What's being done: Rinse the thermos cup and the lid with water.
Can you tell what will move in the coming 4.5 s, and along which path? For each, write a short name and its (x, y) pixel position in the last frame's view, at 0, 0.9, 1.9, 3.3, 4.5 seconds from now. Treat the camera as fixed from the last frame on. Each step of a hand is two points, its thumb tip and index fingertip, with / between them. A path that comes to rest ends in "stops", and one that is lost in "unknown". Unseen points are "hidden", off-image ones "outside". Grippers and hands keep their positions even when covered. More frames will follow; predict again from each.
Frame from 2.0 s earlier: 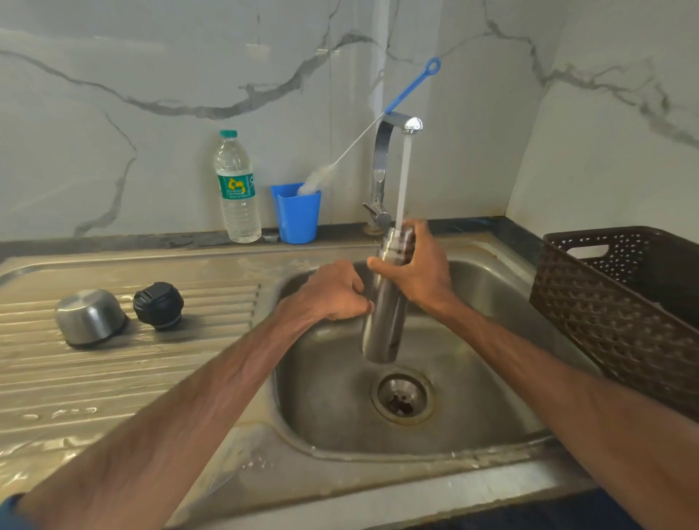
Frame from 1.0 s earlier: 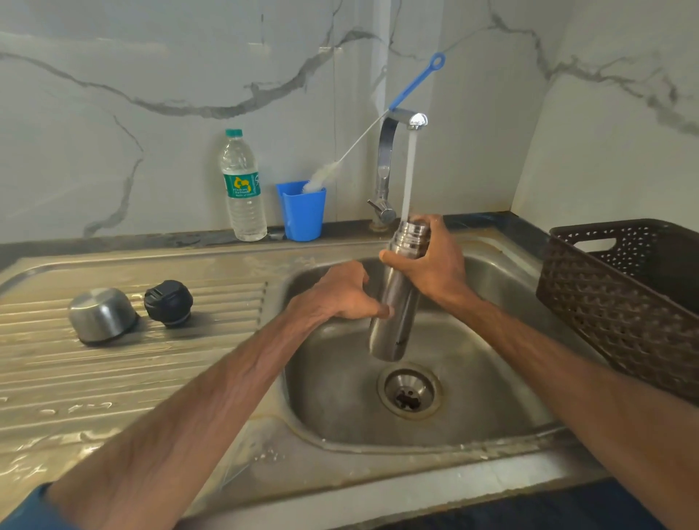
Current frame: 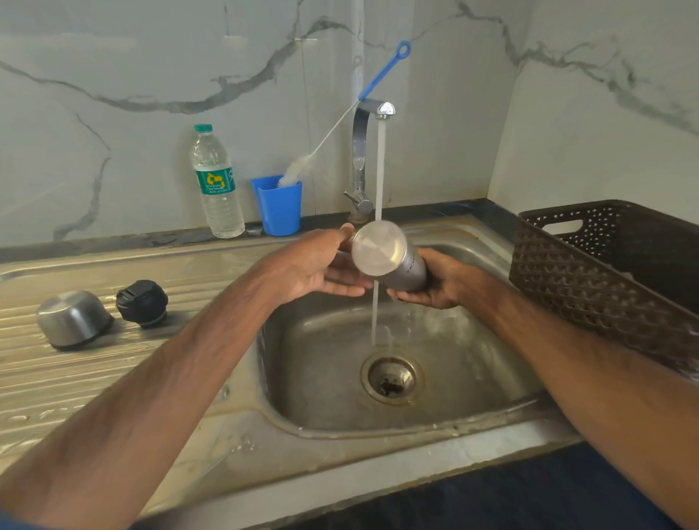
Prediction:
stainless steel thermos flask: (390, 258) (387, 271) (382, 279) (398, 248) (389, 267)
left hand: (356, 231)/(361, 252) (356, 185)/(358, 192) (368, 196)/(363, 210) (375, 212)/(367, 231) (400, 211)/(391, 218)
right hand: (396, 257)/(391, 278) (400, 246)/(399, 260) (401, 232)/(408, 247) (434, 225)/(438, 238) (370, 275)/(371, 266)

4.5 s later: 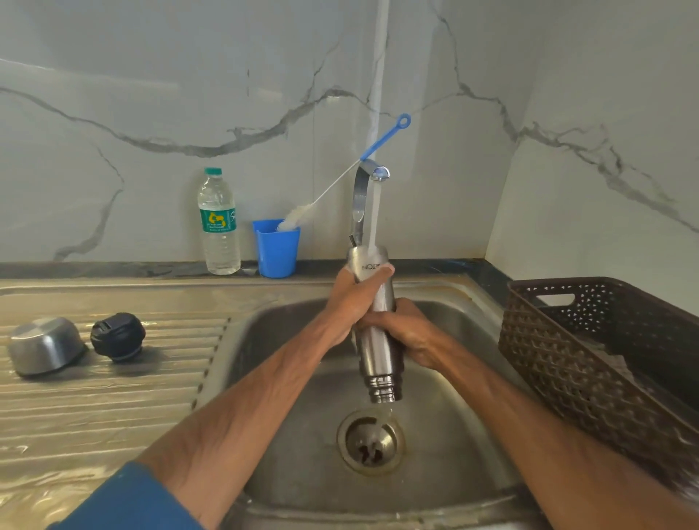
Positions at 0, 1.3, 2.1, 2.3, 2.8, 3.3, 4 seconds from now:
stainless steel thermos flask: (376, 322) (395, 329) (378, 309) (376, 321) (360, 317) (348, 305) (346, 308)
left hand: (391, 267)/(382, 272) (399, 269)/(385, 254) (375, 256)/(391, 280) (369, 268)/(387, 288) (343, 271)/(371, 275) (335, 254)/(366, 268) (330, 265)/(359, 278)
right hand: (354, 329)/(358, 319) (366, 326)/(380, 322) (379, 264)/(364, 282) (366, 266)/(361, 261) (342, 275)/(338, 251) (342, 269)/(348, 244) (333, 282)/(343, 245)

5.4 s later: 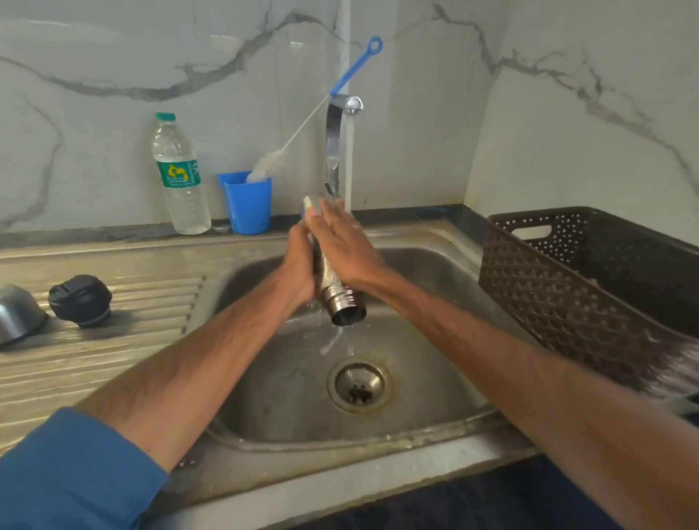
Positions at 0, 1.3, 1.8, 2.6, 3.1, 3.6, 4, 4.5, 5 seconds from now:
stainless steel thermos flask: (329, 262) (325, 261) (345, 262) (340, 247) (353, 257) (315, 241) (343, 260) (334, 259) (326, 255)
left hand: (322, 212)/(344, 215) (308, 198)/(331, 215) (341, 203)/(356, 209) (342, 204)/(363, 222) (353, 213)/(370, 244) (299, 201)/(332, 215) (351, 216)/(362, 234) (366, 255)/(352, 231) (359, 268)/(330, 229)
right hand: (311, 213)/(318, 198) (304, 230)/(318, 206) (331, 202)/(343, 184) (331, 216)/(339, 194) (365, 199)/(376, 178) (301, 233)/(329, 200) (357, 186)/(354, 201) (328, 195)/(323, 186) (320, 211)/(328, 199)

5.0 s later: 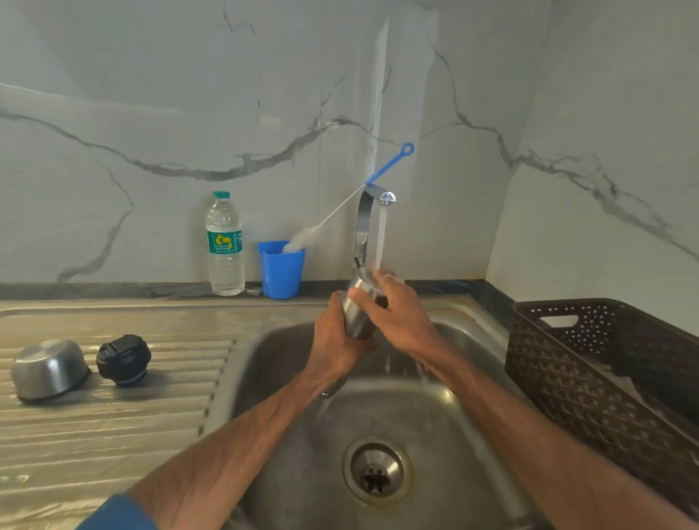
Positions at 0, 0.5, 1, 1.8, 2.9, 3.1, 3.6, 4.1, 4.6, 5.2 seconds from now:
stainless steel thermos flask: (352, 328) (355, 328) (348, 339) (376, 337) (380, 351) (386, 356) (405, 346) (402, 370) (405, 372) (399, 367)
left hand: (383, 342)/(357, 302) (389, 341)/(364, 298) (374, 338)/(356, 305) (365, 352)/(366, 294) (397, 283)/(392, 292) (387, 282)/(389, 290) (359, 312)/(371, 327) (373, 305)/(374, 321) (387, 292)/(388, 307) (383, 293)/(383, 304)
right hand: (351, 287)/(358, 275) (364, 297)/(345, 264) (363, 309)/(345, 285) (380, 374)/(385, 333) (366, 356)/(368, 340) (369, 353)/(369, 337) (366, 320)/(367, 332) (369, 331)/(362, 338) (371, 351)/(374, 347) (364, 363)/(376, 349)

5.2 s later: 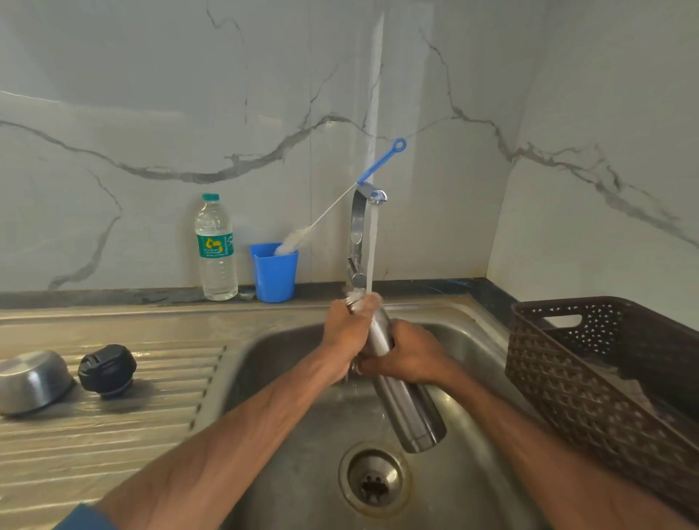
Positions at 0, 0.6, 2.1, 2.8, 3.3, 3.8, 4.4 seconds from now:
stainless steel thermos flask: (395, 372) (391, 366) (329, 274) (357, 188) (277, 289) (160, 270) (156, 293)
left hand: (378, 296)/(378, 306) (355, 286)/(370, 292) (354, 342)/(334, 315) (333, 283)/(324, 237) (235, 328)/(252, 303) (131, 330)/(138, 316) (119, 346)/(125, 331)
right hand: (358, 368)/(371, 353) (367, 351)/(373, 339) (359, 261)/(343, 303) (316, 208)/(361, 184) (247, 311)/(293, 273) (120, 289)/(178, 248) (115, 315)/(178, 263)

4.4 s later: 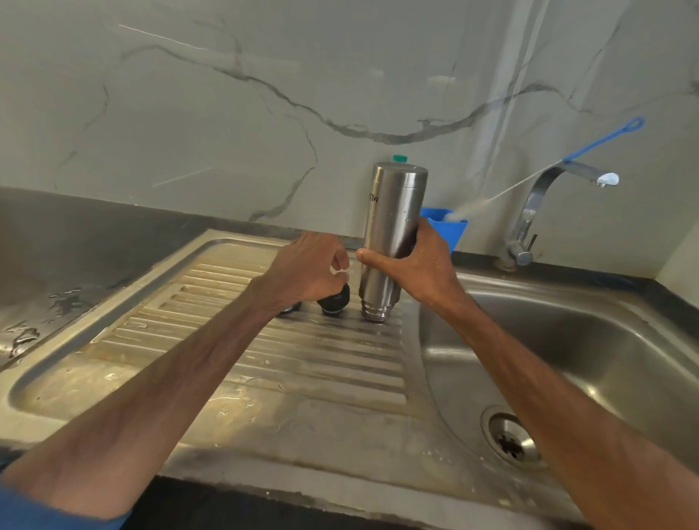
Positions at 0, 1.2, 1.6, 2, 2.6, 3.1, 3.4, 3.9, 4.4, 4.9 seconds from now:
black stopper lid: (334, 299) (343, 319) (455, 311) (545, 287) (562, 304) (562, 299) (557, 301) (552, 305) (540, 309) (543, 304)
left hand: (344, 277)/(346, 266) (352, 340)/(356, 302) (469, 344)/(468, 299) (553, 313)/(549, 261) (509, 285)/(530, 248) (520, 248)/(533, 237) (519, 245)/(530, 232) (519, 245)/(526, 233) (506, 273)/(503, 275) (524, 308)/(522, 303)
right hand: (360, 252)/(397, 217) (403, 269)/(431, 249) (477, 284)/(459, 297) (533, 288)/(527, 281) (543, 303)/(559, 295) (543, 298)/(563, 289) (539, 300)/(558, 291) (535, 303)/(551, 294) (525, 300)/(524, 299) (532, 301)/(528, 298)

